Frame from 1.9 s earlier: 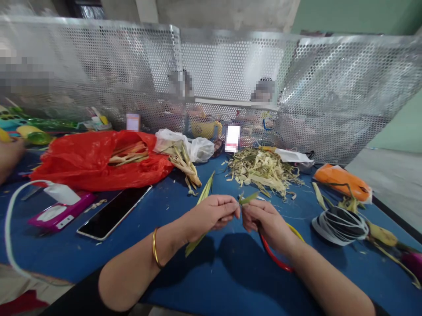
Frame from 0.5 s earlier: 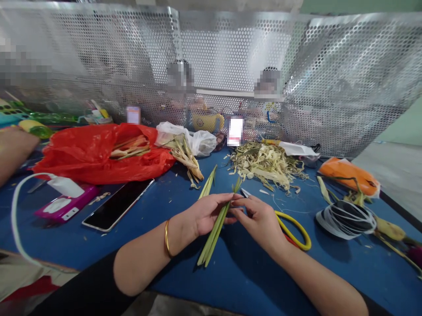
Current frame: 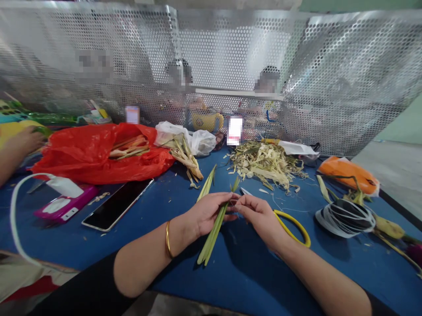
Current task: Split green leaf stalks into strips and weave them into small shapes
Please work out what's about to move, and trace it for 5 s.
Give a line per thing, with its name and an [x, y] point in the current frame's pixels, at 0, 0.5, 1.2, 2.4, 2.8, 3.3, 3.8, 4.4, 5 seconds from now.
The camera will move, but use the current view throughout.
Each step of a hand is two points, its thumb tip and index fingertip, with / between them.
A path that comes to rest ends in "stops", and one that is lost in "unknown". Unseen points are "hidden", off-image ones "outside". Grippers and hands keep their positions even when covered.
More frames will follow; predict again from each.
bunch of green leaf strips: [218, 223] [220, 225] [218, 232] [216, 235] [217, 241] [217, 249] [218, 252] [217, 250] [219, 240]
left hand: [235, 196]/[240, 197] [236, 197]/[242, 198] [241, 207]/[238, 200] [235, 200]/[236, 205] [236, 199]/[236, 205] [241, 210]/[239, 214] [247, 217]/[244, 223] [244, 209]/[242, 218] [241, 212]/[240, 209]
right hand: [235, 205]/[240, 213] [229, 210]/[229, 212] [242, 202]/[245, 208] [243, 204]/[242, 211] [243, 206]/[243, 214] [242, 202]/[244, 209] [239, 202]/[241, 207] [245, 209]/[243, 215] [245, 215]/[246, 220]

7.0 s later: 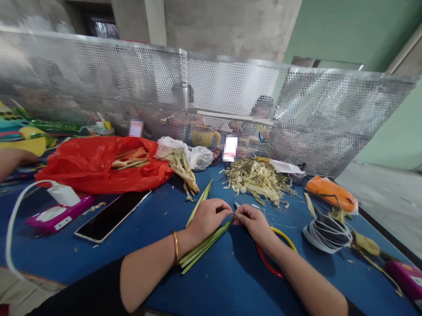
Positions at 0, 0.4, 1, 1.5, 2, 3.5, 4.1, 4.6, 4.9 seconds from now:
bunch of green leaf strips: [210, 240] [210, 230] [222, 247] [219, 254] [217, 251] [220, 261] stops
left hand: [230, 210]/[231, 214] [215, 201]/[216, 207] [229, 203]/[224, 207] [225, 209]/[227, 214] [228, 205]/[227, 210] [235, 223]/[232, 229] [237, 221]/[238, 229] [237, 220]/[237, 228] [236, 217]/[234, 221]
right hand: [234, 213]/[235, 219] [236, 211]/[240, 219] [233, 212]/[235, 220] [231, 215]/[236, 222] [228, 219]/[232, 225] [232, 214]/[234, 220] [241, 208]/[237, 207] [237, 214]/[240, 221] [237, 217]/[241, 223]

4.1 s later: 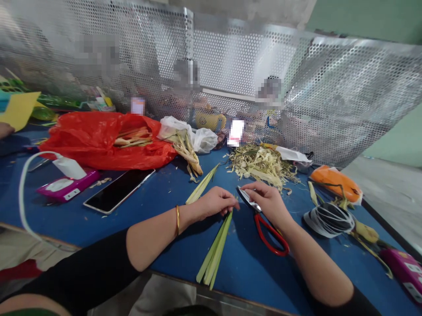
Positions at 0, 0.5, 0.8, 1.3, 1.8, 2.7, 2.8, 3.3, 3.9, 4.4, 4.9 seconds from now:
bunch of green leaf strips: [221, 239] [221, 238] [221, 237] [221, 236] [220, 236] [210, 222] [209, 223] [210, 226] [210, 222] stops
left hand: [240, 203]/[240, 211] [240, 203]/[240, 209] [239, 199]/[237, 203] [238, 201]/[236, 201] [237, 204]/[235, 202] [235, 201]/[234, 200] stops
right hand: [245, 191]/[241, 190] [240, 196]/[243, 204] [241, 199]/[244, 206] [238, 207]/[240, 212] [240, 199]/[236, 190] [233, 204]/[231, 199] [232, 204]/[231, 199] [234, 203]/[231, 200] [235, 203]/[233, 197] stops

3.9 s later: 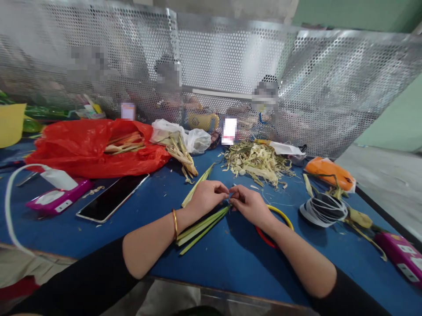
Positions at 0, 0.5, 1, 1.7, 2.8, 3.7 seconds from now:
bunch of green leaf strips: [208, 222] [207, 222] [209, 222] [210, 223] [210, 211] [208, 224]
left hand: [227, 196]/[229, 196] [229, 196]/[229, 195] [228, 198]/[230, 199] [229, 194]/[230, 197] [217, 188]/[218, 192] [225, 188]/[222, 193]
right hand: [231, 201]/[228, 196] [232, 201]/[229, 195] [234, 200]/[230, 194] [229, 198]/[227, 200] [236, 191]/[238, 196] [227, 195]/[230, 200]

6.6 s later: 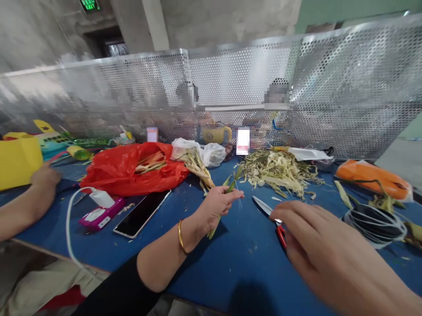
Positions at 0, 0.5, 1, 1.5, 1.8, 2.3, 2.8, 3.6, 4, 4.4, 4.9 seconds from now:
bunch of green leaf strips: [222, 202] [228, 185] [220, 186] [220, 188] [224, 189] [223, 190] [235, 205] [234, 212] [252, 214] [267, 180] [259, 178]
scissors with red and yellow handles: [278, 224] [286, 225] [273, 216] [273, 221] [276, 220] [276, 216] [278, 225] stops
left hand: [246, 192]/[242, 197] [249, 177]/[245, 183] [233, 172]/[229, 177] [232, 178]/[230, 186] [238, 182]/[232, 191] [245, 182]/[239, 186] [259, 196]/[250, 200] [238, 188]/[246, 192] unknown
right hand: [292, 243]/[280, 232] [299, 237]/[284, 215] [282, 203]/[259, 211] [284, 205]/[257, 218] [279, 199]/[256, 215] [264, 217]/[269, 213] [253, 202]/[255, 211] [262, 200]/[253, 197] [256, 209]/[246, 207] [270, 183]/[267, 184] [260, 190]/[263, 189]

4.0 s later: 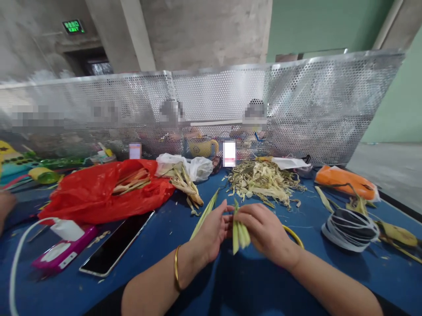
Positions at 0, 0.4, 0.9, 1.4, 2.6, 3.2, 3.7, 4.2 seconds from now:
bunch of green leaf strips: [239, 230] [251, 191] [244, 190] [245, 195] [232, 209] [243, 215] [242, 214] [242, 217]
right hand: [242, 224]/[232, 223] [254, 194]/[252, 195] [246, 203]/[248, 201] [245, 204]/[248, 204] [243, 210]/[241, 206] [246, 201]/[252, 208] [249, 197]/[253, 206] [246, 205]/[253, 213]

